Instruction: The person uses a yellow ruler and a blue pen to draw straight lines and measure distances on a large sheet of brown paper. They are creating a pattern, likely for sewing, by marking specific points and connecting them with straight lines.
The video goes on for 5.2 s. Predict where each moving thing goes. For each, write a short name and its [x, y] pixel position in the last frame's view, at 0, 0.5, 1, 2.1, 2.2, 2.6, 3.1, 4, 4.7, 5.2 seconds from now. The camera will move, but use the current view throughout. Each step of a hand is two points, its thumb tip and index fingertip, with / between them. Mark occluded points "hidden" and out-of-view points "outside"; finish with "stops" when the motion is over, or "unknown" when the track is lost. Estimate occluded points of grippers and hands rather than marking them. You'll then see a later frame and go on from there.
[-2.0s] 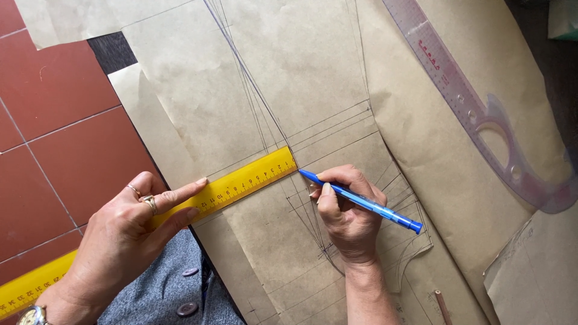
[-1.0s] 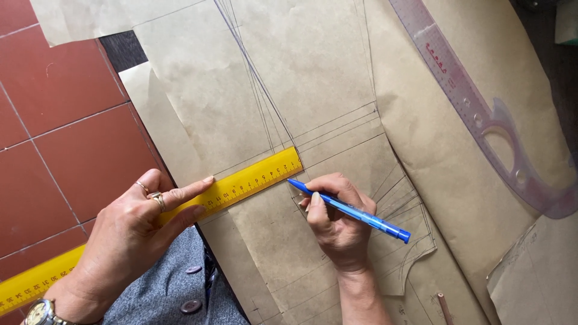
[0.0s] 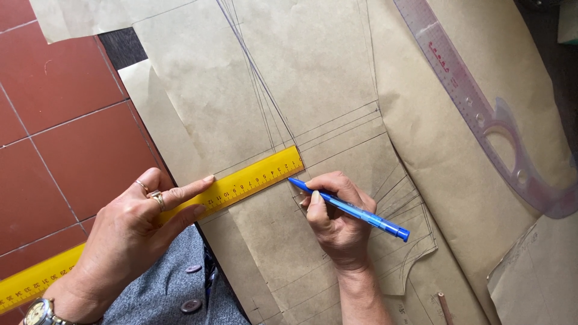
yellow ruler: [166, 217] [170, 222] [184, 242] stops
blue pen: [350, 209] [383, 215] [391, 233] [388, 234] [388, 233] [389, 233] [389, 233] [388, 235] stops
left hand: [197, 213]/[208, 178] [198, 218]/[209, 184] [213, 235]/[225, 203] stops
right hand: [315, 193]/[308, 188] [347, 196]/[342, 193] [362, 215]/[354, 211] [356, 215]/[350, 211] [356, 214]/[350, 210] [355, 214]/[350, 207] [355, 215]/[349, 209] [354, 216]/[349, 210] [351, 216]/[347, 210] [350, 214]/[346, 210]

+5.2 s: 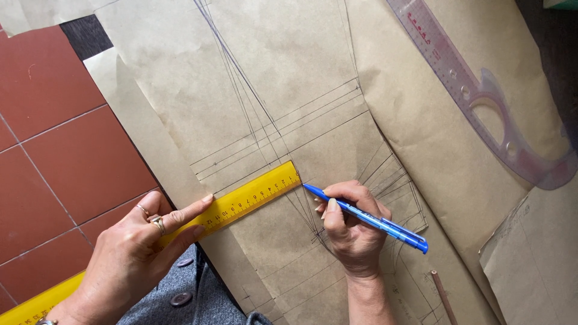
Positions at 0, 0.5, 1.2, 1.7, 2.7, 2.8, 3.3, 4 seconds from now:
yellow ruler: [166, 239] [166, 238] [168, 239] [167, 239] [67, 180] [101, 137] [258, 188] [265, 186]
blue pen: [366, 217] [365, 217] [348, 224] [347, 224] [270, 299] [277, 290] [376, 285] [393, 258]
left hand: [195, 234]/[206, 199] [195, 234]/[206, 199] [196, 233]/[207, 199] [195, 234]/[206, 198] [6, 63]/outside [33, 57]/[8, 67] [261, 183]/[239, 180] [266, 183]/[247, 180]
right hand: [331, 200]/[326, 196] [332, 201]/[326, 196] [312, 208]/[307, 205] [310, 207]/[305, 204] [215, 305]/[249, 251] [245, 279]/[265, 252] [358, 261]/[365, 234] [368, 237]/[367, 227]

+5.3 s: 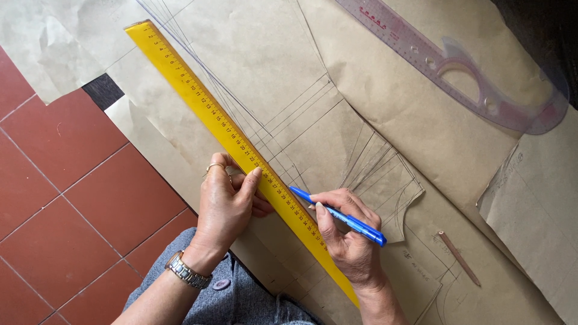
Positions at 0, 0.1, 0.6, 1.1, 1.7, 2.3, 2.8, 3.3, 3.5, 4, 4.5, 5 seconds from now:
yellow ruler: [257, 173] [257, 174] [258, 174] [258, 173] [258, 173] [267, 170] [275, 167] stops
blue pen: [338, 215] [340, 214] [339, 214] [334, 212] [312, 188] [389, 196] [381, 194] [379, 193] [378, 193] [360, 195] [364, 194] [356, 197]
left hand: [260, 169]/[245, 171] [260, 169]/[245, 170] [260, 169]/[245, 171] [259, 169]/[245, 171] [259, 169]/[244, 163] [268, 166]/[253, 167] [276, 160]/[260, 162] stops
right hand: [319, 205]/[312, 201] [322, 204]/[314, 199] [320, 204]/[313, 200] [315, 201]/[307, 198] [292, 177]/[284, 174] [369, 183]/[359, 181] [362, 180]/[353, 179] [360, 181]/[352, 178] [359, 180]/[350, 178] [340, 183]/[333, 182] [344, 183]/[337, 180] [336, 186]/[329, 184]

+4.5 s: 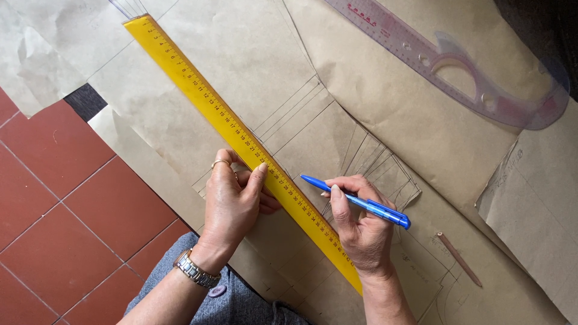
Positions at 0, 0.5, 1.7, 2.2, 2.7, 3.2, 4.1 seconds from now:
yellow ruler: [266, 170] [265, 170] [262, 167] [243, 191] [261, 202] [274, 196] [269, 200]
blue pen: [356, 200] [348, 203] [318, 179] [373, 248] [340, 285] [342, 280] [332, 269]
left hand: [266, 165]/[249, 168] [265, 164]/[250, 167] [264, 163]/[251, 158] [241, 185]/[222, 188] [259, 194]/[237, 205] [258, 198]/[239, 205] [228, 203]/[224, 175]
right hand: [334, 188]/[328, 185] [326, 192]/[320, 190] [295, 167]/[288, 165] [351, 241]/[344, 219] [312, 278]/[321, 264] [319, 270]/[328, 258] [322, 281]/[317, 250]

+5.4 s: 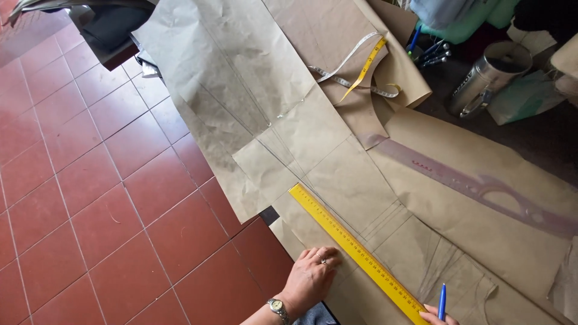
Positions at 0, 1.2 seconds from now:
blue pen: [443, 303] [415, 265]
right hand: [420, 319]/[427, 301] [416, 272]/[421, 274]

